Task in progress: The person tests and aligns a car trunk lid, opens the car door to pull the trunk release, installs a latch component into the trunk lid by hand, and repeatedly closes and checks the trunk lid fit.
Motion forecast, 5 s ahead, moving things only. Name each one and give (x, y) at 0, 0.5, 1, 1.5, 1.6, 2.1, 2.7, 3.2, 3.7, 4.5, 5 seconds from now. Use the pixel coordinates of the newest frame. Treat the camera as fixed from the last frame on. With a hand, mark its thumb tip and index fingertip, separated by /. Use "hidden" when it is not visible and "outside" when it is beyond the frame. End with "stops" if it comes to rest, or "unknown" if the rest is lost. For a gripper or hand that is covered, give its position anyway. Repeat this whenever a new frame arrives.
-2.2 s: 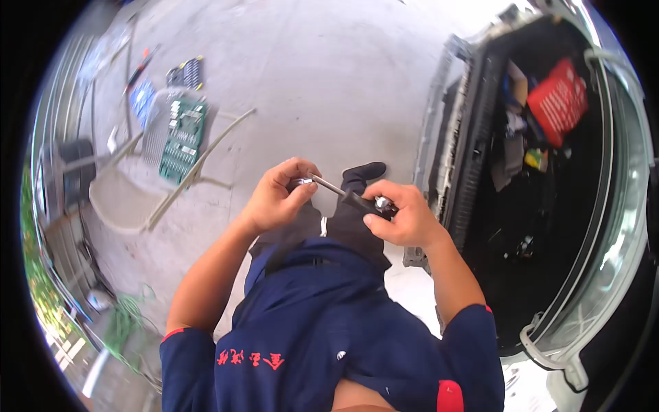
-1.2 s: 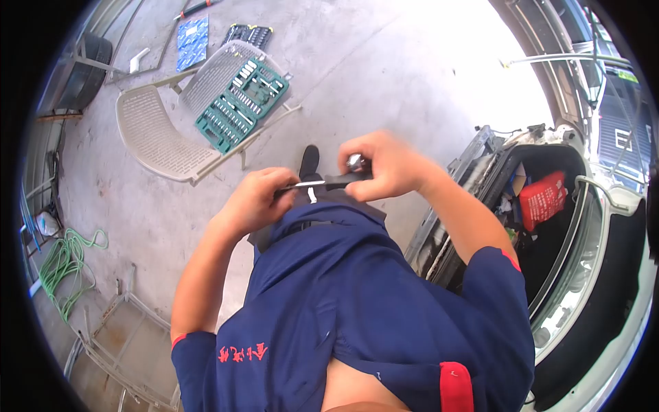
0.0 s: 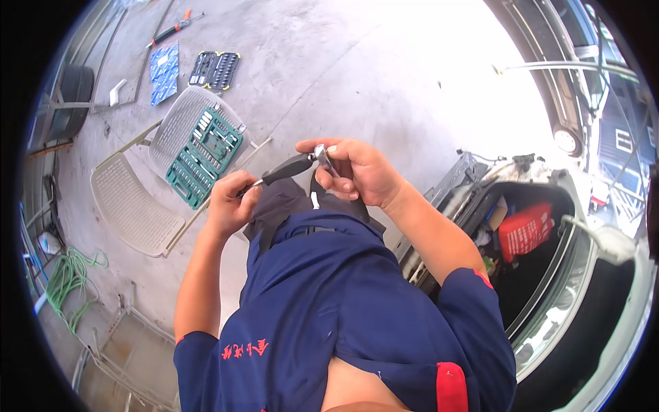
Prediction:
black-handled socket driver: (273, 176) (235, 30) (183, 48) (194, 51) (191, 52) (191, 59) hidden hidden hidden hidden hidden
chrome ratchet wrench: (332, 168) (282, 6) (207, 32) (208, 53) (205, 54) (201, 63) hidden hidden hidden hidden hidden
white car trunk lid: (597, 330) (597, 330) (597, 330) (597, 330) (597, 330) (597, 330) (597, 330) (570, 387) (574, 384) (550, 267) (543, 246)
left hand: (256, 187)/(254, 187) (237, 70)/(237, 78) (179, 70)/(182, 74) (243, 89)/(249, 91) (241, 87)/(246, 88) (248, 87)/(253, 86) (432, 208)/(423, 225) unknown
right hand: (332, 148)/(299, 150) (279, 4)/(259, 21) (218, 31)/(223, 33) (209, 55)/(212, 57) (205, 54)/(206, 57) (229, 59)/(232, 62) (276, 93)/(279, 93) (329, 241)/(331, 238) (393, 306)/(392, 301) (472, 277)/(475, 272) (452, 256)/(450, 254)

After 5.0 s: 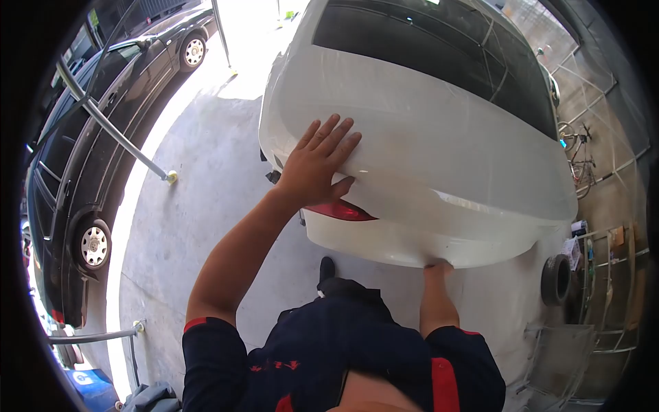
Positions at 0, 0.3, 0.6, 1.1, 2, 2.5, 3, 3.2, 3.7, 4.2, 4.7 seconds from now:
white car trunk lid: (417, 165) (399, 147) (380, 144) (373, 143) (386, 146) (469, 186) (519, 203) (524, 196) (530, 187) (527, 196) (528, 193)
left hand: (342, 176)/(357, 137) (338, 177)/(347, 141) (329, 170)/(336, 145) (325, 161)/(335, 147) (335, 159)/(346, 144) (489, 226)/(518, 207) (545, 233)/(560, 221) (546, 231)/(558, 216) (542, 229)/(547, 216) stops
right hand: (451, 260)/(446, 252) (427, 242)/(421, 245) (390, 217)/(382, 211) (382, 223)/(376, 221) (391, 226)/(385, 220) (401, 246)/(394, 250) (505, 256)/(495, 256) (509, 250)/(500, 246) (507, 248)/(501, 241) (494, 250)/(488, 245) (493, 249)/(489, 243)

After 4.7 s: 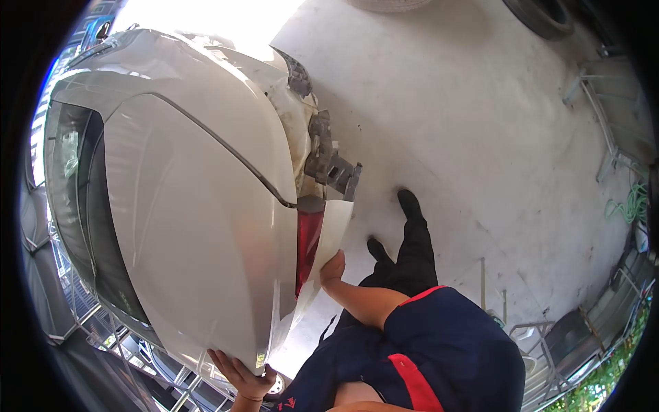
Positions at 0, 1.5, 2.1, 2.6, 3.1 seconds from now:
white car trunk lid: (216, 247) (208, 291) (204, 344) stops
left hand: (267, 366)/(234, 356) (247, 410)/(230, 403) outside/(222, 410) stops
right hand: (340, 249)/(327, 249) (328, 274)/(313, 263) (281, 308)/(281, 284) (278, 306)/(284, 293) (289, 303)/(291, 292)

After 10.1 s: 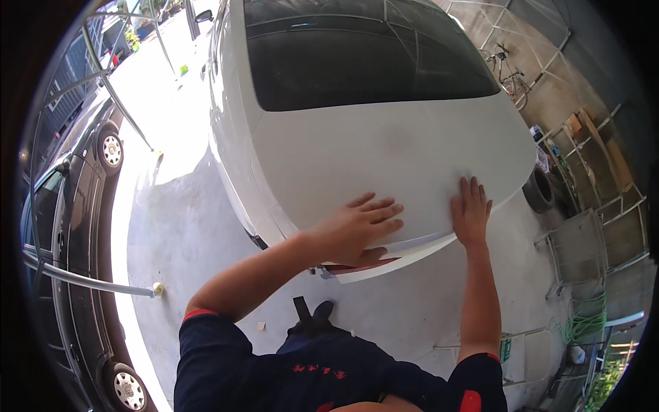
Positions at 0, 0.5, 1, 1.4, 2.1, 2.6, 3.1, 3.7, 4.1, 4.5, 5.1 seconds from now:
white car trunk lid: (391, 180) (361, 181) (337, 157) (341, 153) (353, 160) (371, 188) (358, 202) (302, 151) (282, 138) (288, 138) (267, 107)
left hand: (379, 242)/(397, 217) (284, 194)/(302, 169) (281, 192)/(297, 166) (283, 196)/(301, 170) (284, 198)/(304, 174) (289, 204)/(311, 183) (284, 205)/(308, 189) (253, 162)/(269, 134) (257, 153)/(271, 135) (258, 150)/(271, 132) (253, 129)/(255, 107)
right hand: (455, 195)/(466, 179) (450, 208)/(470, 204) (388, 217)/(418, 224) (387, 212)/(416, 220) (392, 219)/(421, 226) (393, 230)/(424, 236) (395, 230)/(425, 234) (282, 186)/(312, 174) (241, 164)/(255, 143) (259, 168)/(265, 139) (250, 135)/(255, 108)

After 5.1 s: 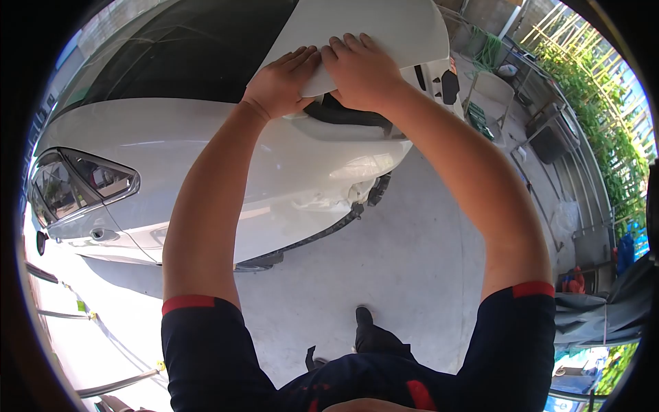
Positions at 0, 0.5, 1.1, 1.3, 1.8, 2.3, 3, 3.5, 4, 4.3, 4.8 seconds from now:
white car trunk lid: (355, 31) (347, 33) (344, 30) (358, 39) (400, 36) (402, 17) (384, 31) (378, 4) outside outside outside
left hand: (310, 89)/(319, 52) (307, 89)/(312, 54) (306, 89)/(314, 56) (306, 82)/(316, 53) (308, 86)/(327, 53) (443, 48)/(414, 28) (427, 78)/(407, 52) (410, 28)/(392, 14) (386, 6)/outside (380, 5)/outside (377, 3)/outside
right hand: (337, 77)/(332, 46) (332, 63)/(328, 49) (335, 64)/(329, 49) (338, 70)/(330, 53) (422, 17)/(412, 12) (431, 34)/(417, 25) unknown

